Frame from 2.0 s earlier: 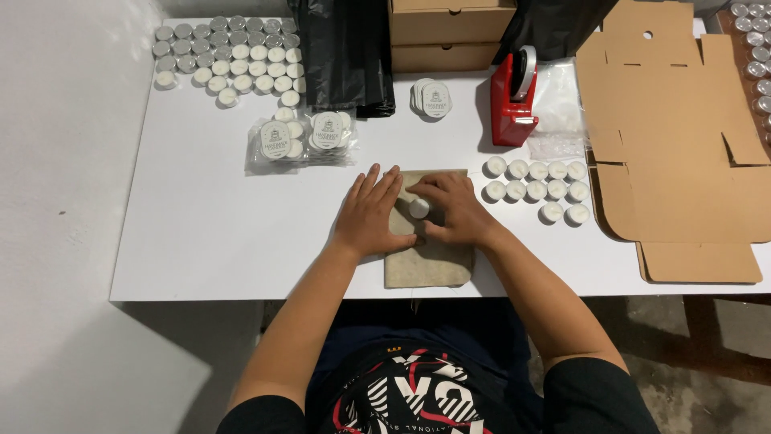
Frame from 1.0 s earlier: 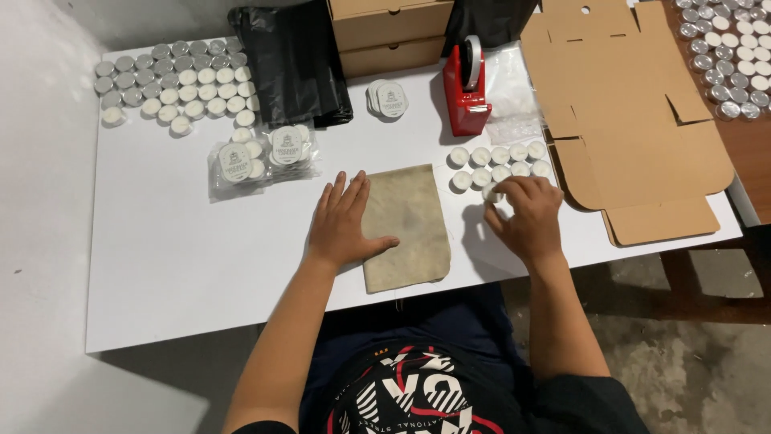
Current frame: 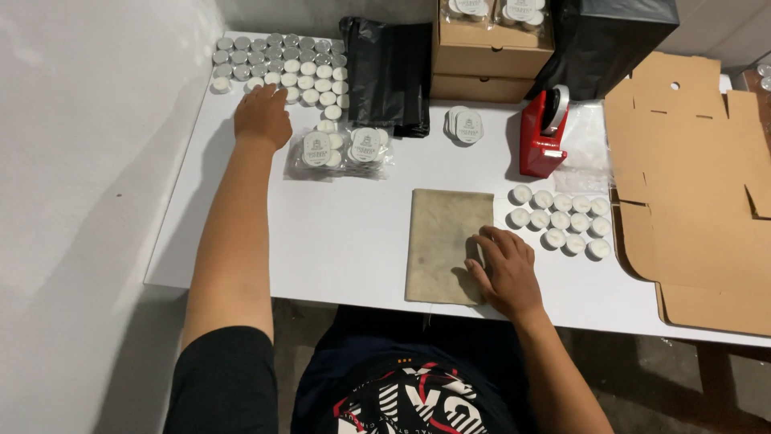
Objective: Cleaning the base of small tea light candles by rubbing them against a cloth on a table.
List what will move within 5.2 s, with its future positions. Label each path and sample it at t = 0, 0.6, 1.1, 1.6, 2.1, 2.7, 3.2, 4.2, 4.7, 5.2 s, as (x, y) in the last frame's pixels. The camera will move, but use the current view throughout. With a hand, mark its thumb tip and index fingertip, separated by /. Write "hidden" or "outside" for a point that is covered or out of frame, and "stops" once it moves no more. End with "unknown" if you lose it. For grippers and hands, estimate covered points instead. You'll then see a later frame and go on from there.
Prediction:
white tea light candle: hidden hidden (261, 148) (385, 230) (393, 228) (389, 230) (397, 222) (438, 233) (454, 198) (454, 199)
white tea light candle: hidden hidden (233, 147) (359, 215) (367, 212) stops
left hand: (285, 112)/(283, 94) (300, 115)/(285, 102) (280, 180)/(254, 152) (398, 289)/(384, 230) (401, 253)/(398, 221) (408, 290)/(401, 263) (437, 318)/(436, 292) (450, 309)/(446, 289) stops
right hand: (469, 262)/(475, 240) (472, 261)/(476, 242) (470, 260)/(477, 238) (467, 260)/(474, 238) (467, 261)/(474, 239) (468, 257)/(474, 233) (398, 234)/(395, 210) (437, 248)/(432, 228) (450, 210)/(449, 192) (451, 209)/(449, 189)

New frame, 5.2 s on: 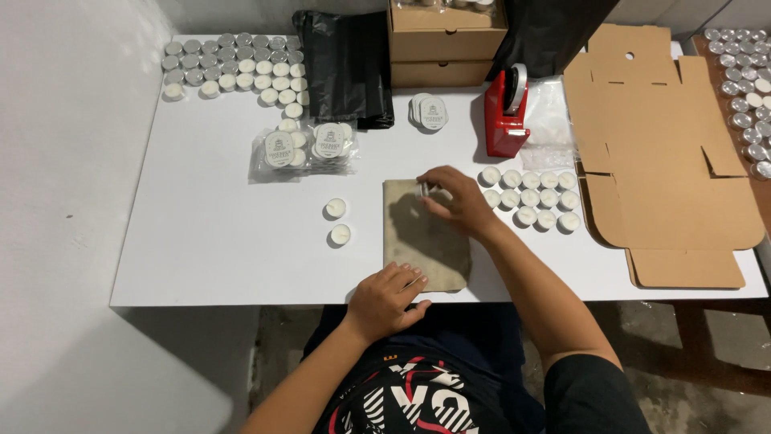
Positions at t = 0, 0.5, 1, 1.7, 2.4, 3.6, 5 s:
white tea light candle: (424, 189) (415, 212) (418, 206) (416, 220) (415, 214) (413, 226) (414, 218)
right hand: (423, 199)/(419, 179) (416, 226)/(415, 201) (422, 210)/(415, 202) (413, 234)/(413, 209) (416, 226)/(415, 204) (411, 238)/(409, 217) (409, 229)/(408, 210)

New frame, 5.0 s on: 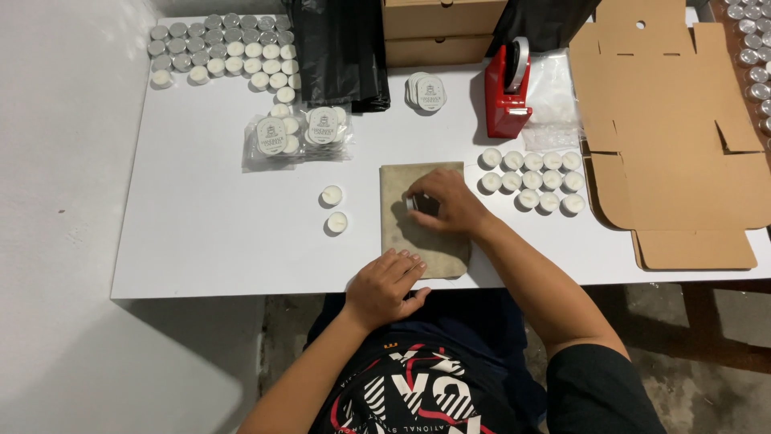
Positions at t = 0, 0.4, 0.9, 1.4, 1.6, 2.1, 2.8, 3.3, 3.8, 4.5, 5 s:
right hand: (407, 216)/(406, 195) (410, 213)/(410, 192) (407, 229)/(404, 207) (411, 198)/(407, 182) (406, 208)/(406, 185) (408, 196)/(408, 178) (410, 213)/(411, 193) (419, 188)/(416, 174) (411, 214)/(407, 193) (404, 216)/(406, 186) (410, 212)/(409, 192)

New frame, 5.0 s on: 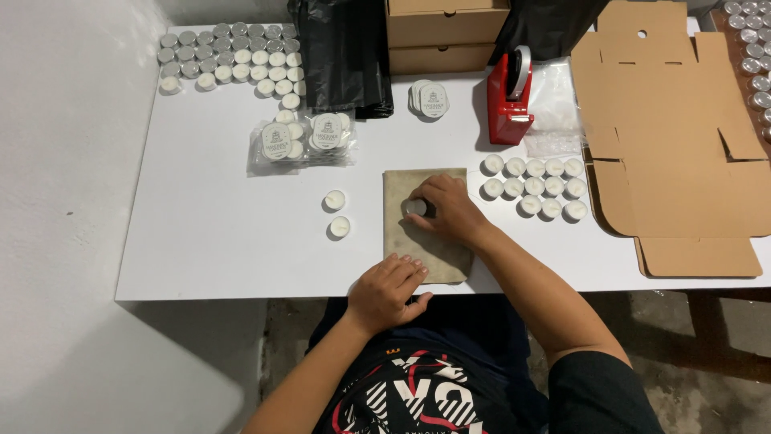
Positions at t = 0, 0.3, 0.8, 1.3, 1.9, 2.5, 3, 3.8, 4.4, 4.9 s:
white tea light candle: (416, 207) (419, 206) (422, 201) (419, 202) (419, 200) (415, 201) (412, 202) (511, 209) stops
white tea light candle: (340, 227) (340, 227) (340, 227) (340, 227) (340, 227) (340, 227) (340, 227) (340, 227) (384, 236) (419, 243)
left hand: (433, 293)/(427, 270) (432, 294)/(426, 271) (434, 294)/(426, 271) (434, 294)/(426, 271) (433, 293)/(426, 270) (432, 293)/(427, 270) (433, 293)/(426, 269) (410, 280)/(405, 261) (414, 253)/(417, 242) (429, 303)/(421, 279)
right hand: (413, 218)/(413, 199) (410, 222)/(410, 190) (424, 218)/(409, 187) (421, 220)/(407, 185) (412, 210)/(415, 186) (417, 214)/(407, 192) (411, 221)/(401, 191) (511, 214)/(511, 211) (495, 221)/(507, 201) (424, 252)/(419, 232)

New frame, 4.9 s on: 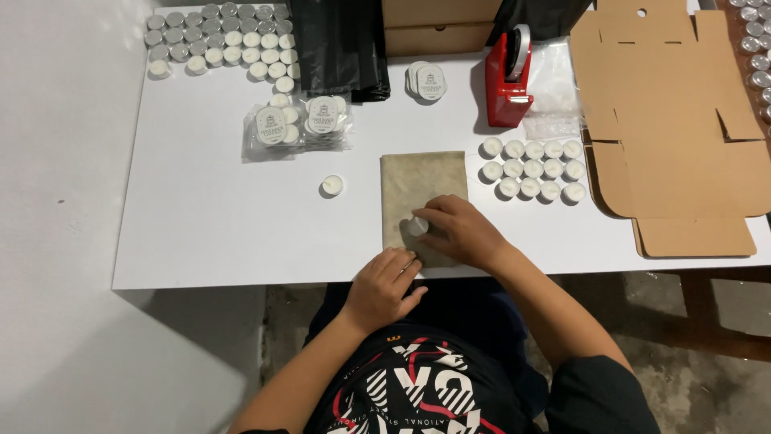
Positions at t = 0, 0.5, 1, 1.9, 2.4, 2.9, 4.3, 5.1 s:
white tea light candle: (417, 225) (413, 198) (406, 181) (389, 197) (430, 173) (429, 189) (426, 198) (425, 187)
left hand: (428, 285)/(420, 262) (419, 285)/(419, 263) (420, 281)/(420, 263) (420, 279)/(421, 263) (421, 281)/(422, 262) (424, 280)/(421, 262) (428, 226)/(413, 179) (428, 228)/(414, 181)
right hand: (422, 235)/(417, 214) (413, 210)/(409, 190) (404, 192)/(400, 174) (387, 211)/(383, 190) (441, 172)/(424, 159) (428, 201)/(429, 178) (424, 209)/(425, 188) (427, 195)/(423, 181)

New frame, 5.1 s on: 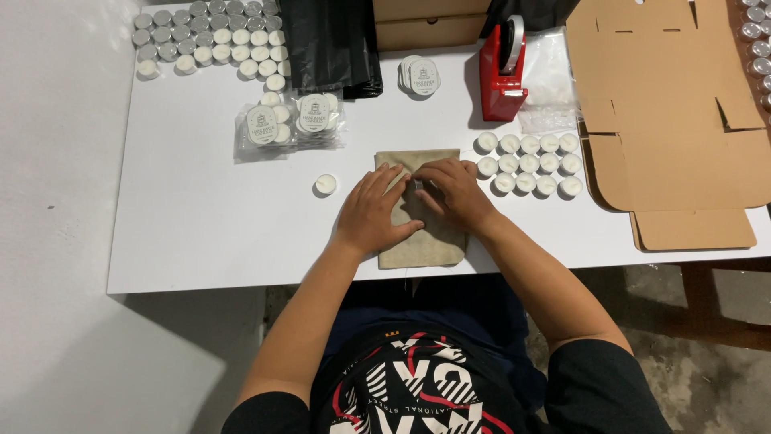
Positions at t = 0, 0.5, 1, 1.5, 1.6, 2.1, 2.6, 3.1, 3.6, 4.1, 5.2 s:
white tea light candle: (418, 184) (419, 184) (425, 176) (484, 186) (483, 184) (483, 184) (484, 185) (483, 180) (483, 180) (483, 180) hidden
white tea light candle: (325, 184) (325, 184) (325, 184) (325, 184) (325, 184) (325, 184) (325, 184) (405, 218) (413, 154) (400, 168) (438, 156)
left hand: (422, 227)/(407, 178) (423, 227)/(407, 178) (422, 226)/(407, 180) (421, 227)/(407, 179) (421, 227)/(406, 182) (336, 199)/(339, 190) (405, 230)/(397, 203) (416, 281)/(406, 255) (405, 276)/(407, 256) stops
right hand: (421, 193)/(416, 179) (421, 191)/(417, 176) (423, 187)/(423, 166) (488, 196)/(487, 191) (489, 193)/(487, 191) (486, 193)/(489, 187) (477, 194)/(480, 178) (407, 229)/(399, 209) (414, 167)/(410, 146) (400, 178)/(397, 157) (455, 158)/(430, 142)

